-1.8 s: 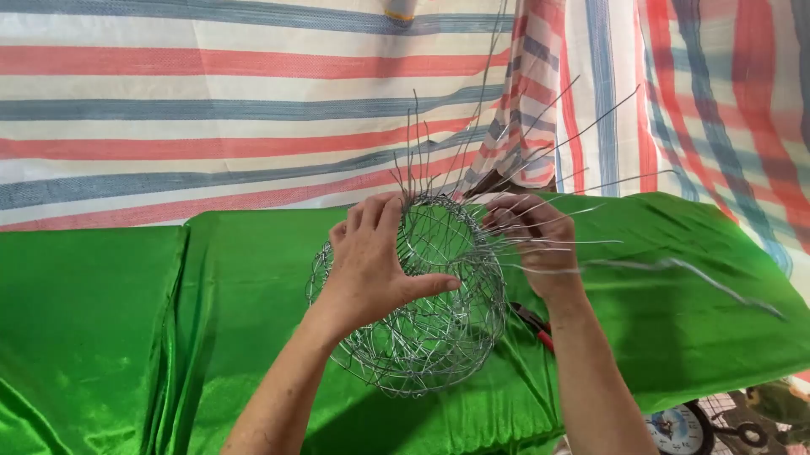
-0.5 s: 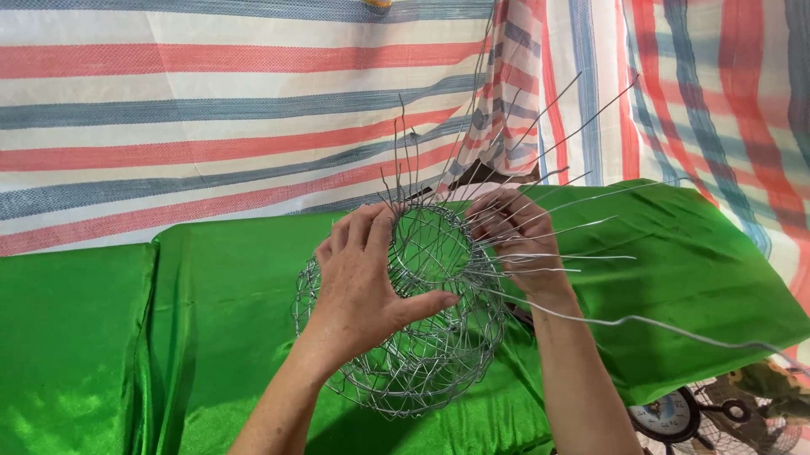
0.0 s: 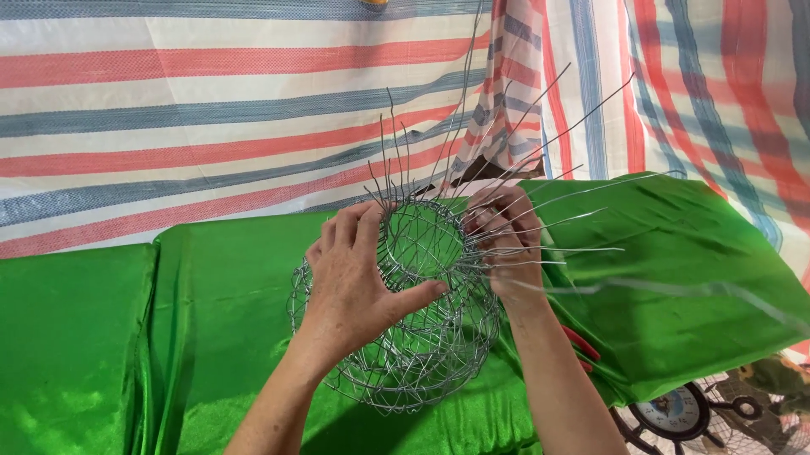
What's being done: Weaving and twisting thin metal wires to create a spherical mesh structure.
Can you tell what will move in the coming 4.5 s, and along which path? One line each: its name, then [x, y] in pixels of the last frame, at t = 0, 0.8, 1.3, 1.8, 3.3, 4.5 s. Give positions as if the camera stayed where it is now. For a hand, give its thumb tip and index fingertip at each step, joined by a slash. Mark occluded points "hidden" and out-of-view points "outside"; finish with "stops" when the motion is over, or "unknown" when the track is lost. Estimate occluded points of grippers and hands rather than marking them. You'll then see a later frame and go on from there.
left hand: [440, 286]/[387, 209] [439, 287]/[390, 215] [437, 287]/[389, 216] [438, 290]/[391, 217] [442, 291]/[393, 221] [376, 184]/[383, 152]
right hand: [480, 214]/[481, 203] [496, 203]/[494, 202] [498, 205]/[508, 198] [480, 196]/[470, 189] [481, 211]/[475, 200] [480, 200]/[458, 188]

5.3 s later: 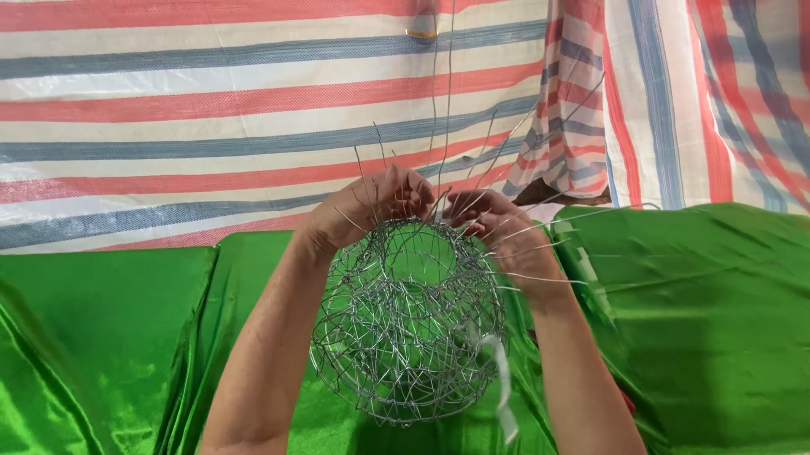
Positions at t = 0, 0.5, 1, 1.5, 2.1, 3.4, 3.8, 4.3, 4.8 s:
spherical silver wire mesh basket: [408, 321] [419, 322] [427, 326] [419, 327] [427, 318] [413, 329] [411, 332] [433, 325] [473, 315]
left hand: [401, 162]/[428, 193] [442, 351]/[365, 256] [466, 312]/[394, 255] [459, 310]/[388, 255] [468, 313]/[401, 259] [461, 314]/[393, 257] [459, 314]/[380, 254] [455, 311]/[384, 254] [452, 305]/[382, 248]
right hand: [481, 224]/[456, 192] [499, 169]/[441, 195] [499, 170]/[439, 218] [446, 221]/[432, 214] [446, 217]/[438, 218] [438, 202]/[424, 189] [472, 261]/[477, 247] [465, 249]/[461, 246] [479, 240]/[470, 240]

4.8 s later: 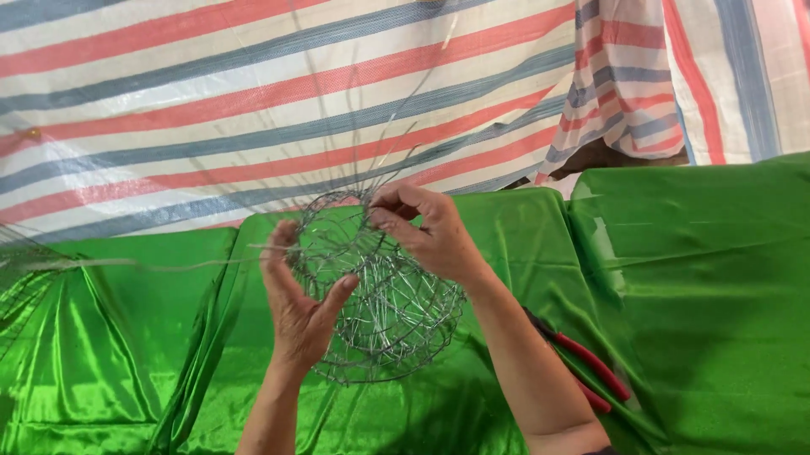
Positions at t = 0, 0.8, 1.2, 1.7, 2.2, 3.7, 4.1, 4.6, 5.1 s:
spherical silver wire mesh basket: [375, 287] [372, 281] [341, 290] [315, 292] [308, 292] [311, 298] [308, 298] [296, 300] [299, 297]
left hand: [355, 276]/[285, 223] [357, 277]/[289, 227] [365, 283]/[294, 234] [354, 287]/[295, 237] [344, 286]/[288, 239] [313, 285]/[303, 282] [316, 286]/[310, 285] [301, 305]/[285, 281] [305, 310]/[288, 281]
right hand: [375, 211]/[369, 212] [375, 236]/[371, 236] [377, 209]/[379, 206] [376, 214]/[379, 208] [381, 218]/[385, 210] [343, 267]/[379, 214] [346, 266]/[388, 208] [352, 270]/[366, 226] [350, 276]/[376, 224]

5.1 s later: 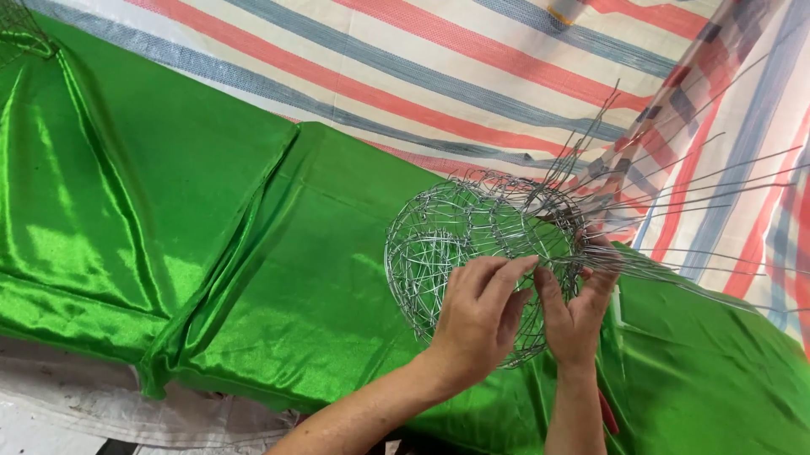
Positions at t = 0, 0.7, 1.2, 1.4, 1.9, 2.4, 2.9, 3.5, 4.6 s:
spherical silver wire mesh basket: [482, 267] [489, 275] [517, 275] [538, 279] [563, 275] [542, 270] [542, 270] [541, 269] [530, 274]
left hand: [521, 291]/[530, 259] [514, 174]/[522, 167] [500, 180]/[497, 178] [498, 183]/[505, 177] [568, 198]/[539, 172] [536, 193]/[511, 180] [527, 186]/[504, 182] [523, 187]/[506, 177] [534, 181]/[547, 172]
right hand: [545, 272]/[593, 237] [541, 265]/[587, 224] [530, 274]/[583, 234] [538, 274]/[583, 237] [538, 273]/[591, 232] [532, 272]/[585, 229] [533, 270]/[582, 234] [534, 267]/[583, 229] [538, 272]/[574, 221]

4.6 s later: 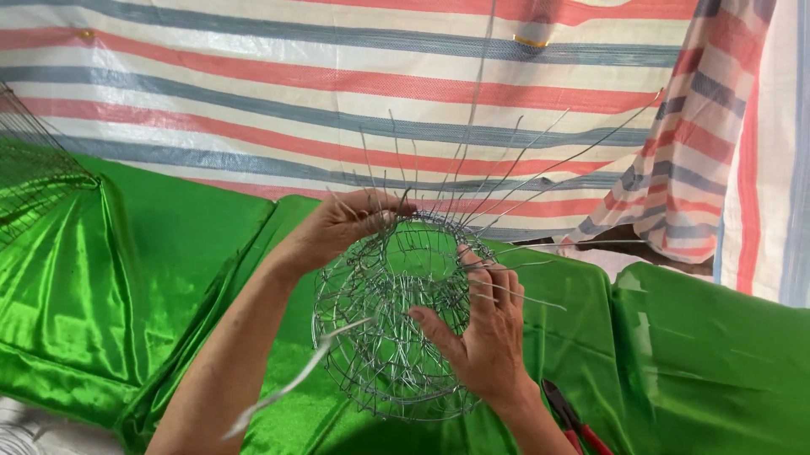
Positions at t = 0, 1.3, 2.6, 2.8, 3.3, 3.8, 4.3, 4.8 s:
spherical silver wire mesh basket: [408, 317] [395, 317] [385, 288] [390, 297] [388, 334] [386, 334] [354, 328] [349, 323]
left hand: [392, 219]/[413, 206] [394, 297]/[375, 223] [280, 246]/[306, 226] [267, 263]/[301, 242] [289, 380]/[291, 318] [338, 342]/[341, 221] [374, 337]/[392, 231] [375, 312]/[392, 227]
right hand: [418, 315]/[461, 252] [440, 317]/[453, 284] [502, 326]/[516, 273] [509, 333]/[521, 277] [507, 324]/[496, 279] [467, 334]/[505, 268] [397, 332]/[461, 253] [398, 328]/[443, 255]

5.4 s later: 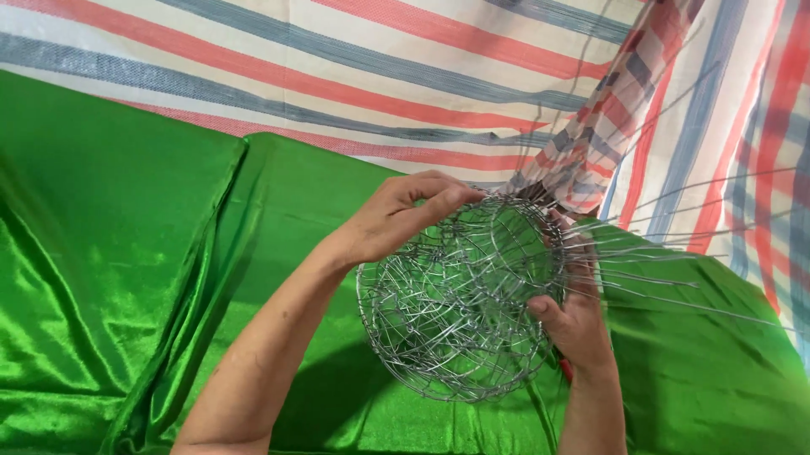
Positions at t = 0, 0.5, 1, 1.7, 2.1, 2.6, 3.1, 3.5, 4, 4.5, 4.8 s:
spherical silver wire mesh basket: [458, 297] [454, 293] [453, 286] [454, 289] [454, 288] [456, 286] [476, 284] [483, 290] [454, 287] [506, 308] [508, 303]
left hand: [465, 192]/[485, 197] [466, 212]/[491, 190] [456, 226]/[462, 224] [443, 213]/[445, 216] [441, 218]/[447, 220] [448, 193]/[455, 179] [454, 181]/[442, 173] [468, 311]/[412, 235] [455, 371]/[417, 293] [539, 300]/[508, 195] [559, 247]/[523, 146]
right hand: [527, 302]/[555, 219] [536, 293]/[559, 224] [537, 293]/[567, 220] [541, 298]/[569, 225] [541, 297]/[571, 227] [557, 300]/[581, 229] [597, 311]/[584, 275] [583, 230]/[544, 208] [535, 211]/[500, 201] [570, 268]/[580, 230] [555, 303]/[570, 283]

